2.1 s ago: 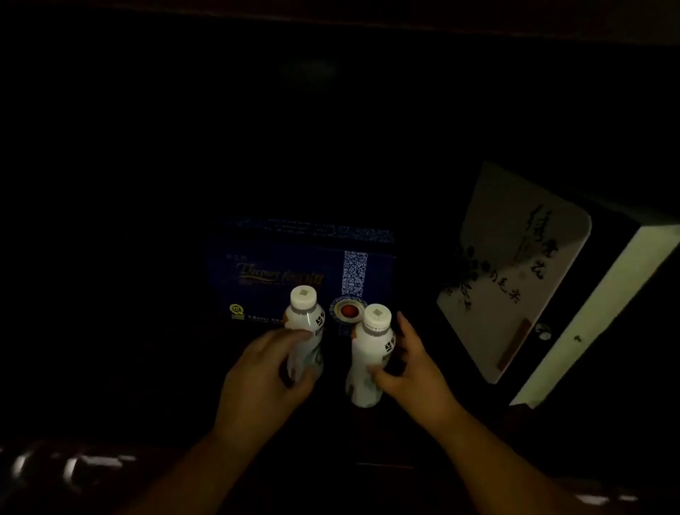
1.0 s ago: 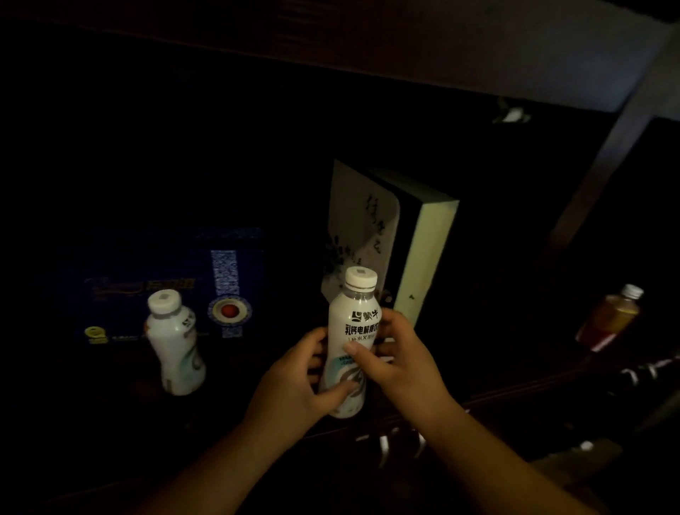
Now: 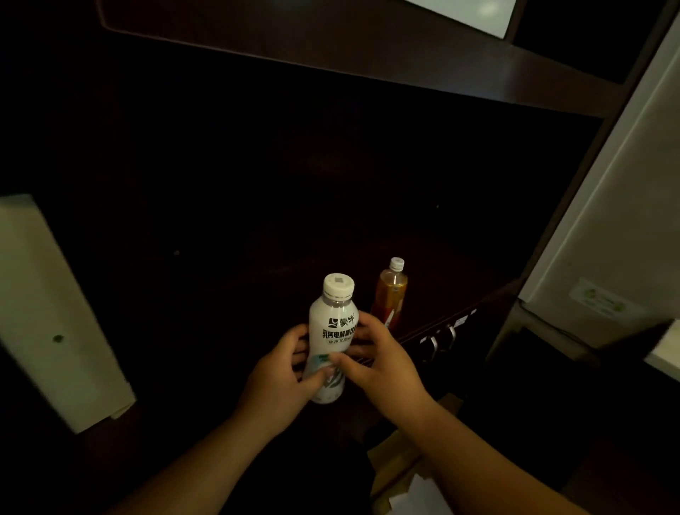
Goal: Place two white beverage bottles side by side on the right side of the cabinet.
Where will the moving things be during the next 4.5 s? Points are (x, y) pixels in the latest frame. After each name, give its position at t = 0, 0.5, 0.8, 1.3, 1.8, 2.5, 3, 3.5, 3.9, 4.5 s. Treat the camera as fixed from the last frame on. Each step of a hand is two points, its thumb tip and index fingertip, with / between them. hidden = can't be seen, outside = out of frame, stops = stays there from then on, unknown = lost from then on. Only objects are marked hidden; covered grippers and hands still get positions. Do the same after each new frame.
white beverage bottle: (333, 338) (356, 302) (361, 301) (363, 297) stops
left hand: (333, 369)/(315, 323) (352, 325)/(339, 293) (361, 324)/(347, 293) (371, 314)/(354, 290) (360, 325)/(339, 297) outside outside outside outside outside
right hand: (330, 358)/(342, 311) (360, 314)/(365, 286) (367, 313)/(367, 291) (373, 313)/(371, 293) (380, 329)/(371, 323) outside outside outside outside outside

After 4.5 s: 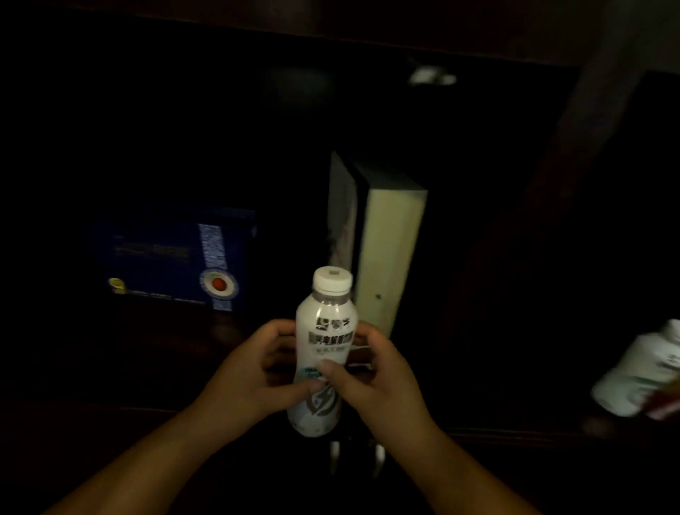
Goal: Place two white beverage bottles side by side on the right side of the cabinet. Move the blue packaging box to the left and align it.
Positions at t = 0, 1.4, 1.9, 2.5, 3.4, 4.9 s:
white beverage bottle: (323, 351) (594, 364) (599, 362) (592, 371) stops
left hand: (321, 391)/(312, 337) (597, 387)/(581, 350) (598, 387)/(585, 350) (602, 428)/(570, 373) (158, 513)/(134, 399) (92, 246)/(86, 227)
right hand: (318, 367)/(331, 326) (610, 384)/(626, 365) (615, 388)/(631, 370) (616, 418)/(626, 405) (225, 418)/(223, 384) (218, 244)/(237, 233)

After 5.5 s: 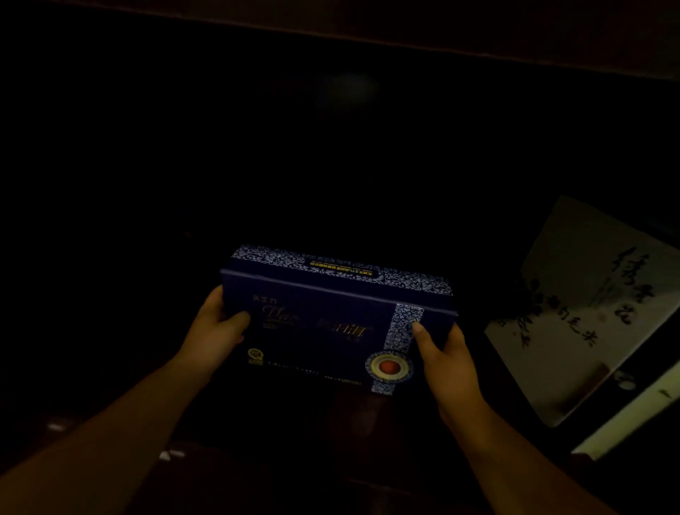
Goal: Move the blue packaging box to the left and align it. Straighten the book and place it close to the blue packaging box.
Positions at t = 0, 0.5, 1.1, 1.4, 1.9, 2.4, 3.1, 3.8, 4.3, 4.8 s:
blue packaging box: (335, 322) (267, 364) (244, 364) stops
white and blue floral book: (593, 324) (593, 324) (593, 324) (593, 324) (593, 324) (593, 324) (599, 329) (532, 347) (532, 356) (509, 363)
left hand: (245, 314)/(246, 283) (161, 355)/(168, 317) (130, 367)/(134, 323) (126, 384)/(136, 335) (203, 489)/(222, 464) (493, 470)/(511, 445) (473, 438)/(483, 409) (454, 362)/(434, 313) (463, 397)/(462, 344) (444, 427)/(467, 381)
right hand: (417, 323)/(430, 305) (366, 368)/(382, 348) (341, 376)/(359, 351) (342, 376)/(358, 352) (516, 406)/(528, 389) (662, 393)/outside (631, 374)/outside unknown

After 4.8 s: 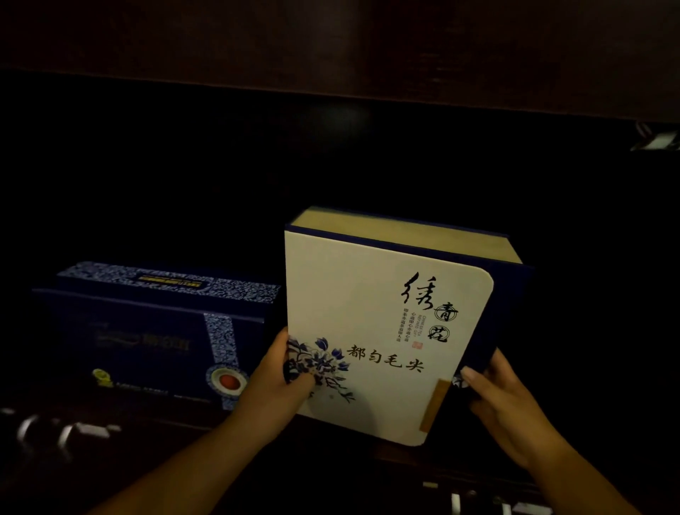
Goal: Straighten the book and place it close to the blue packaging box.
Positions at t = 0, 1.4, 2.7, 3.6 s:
white and blue floral book: (395, 329) (384, 323) (384, 319) (377, 326)
left hand: (312, 370)/(310, 323) (306, 383)/(293, 325) (303, 390)/(293, 327) (285, 409)/(268, 337)
right hand: (462, 374)/(465, 331) (440, 355)/(444, 319) (452, 345)/(448, 325) (453, 374)/(478, 337)

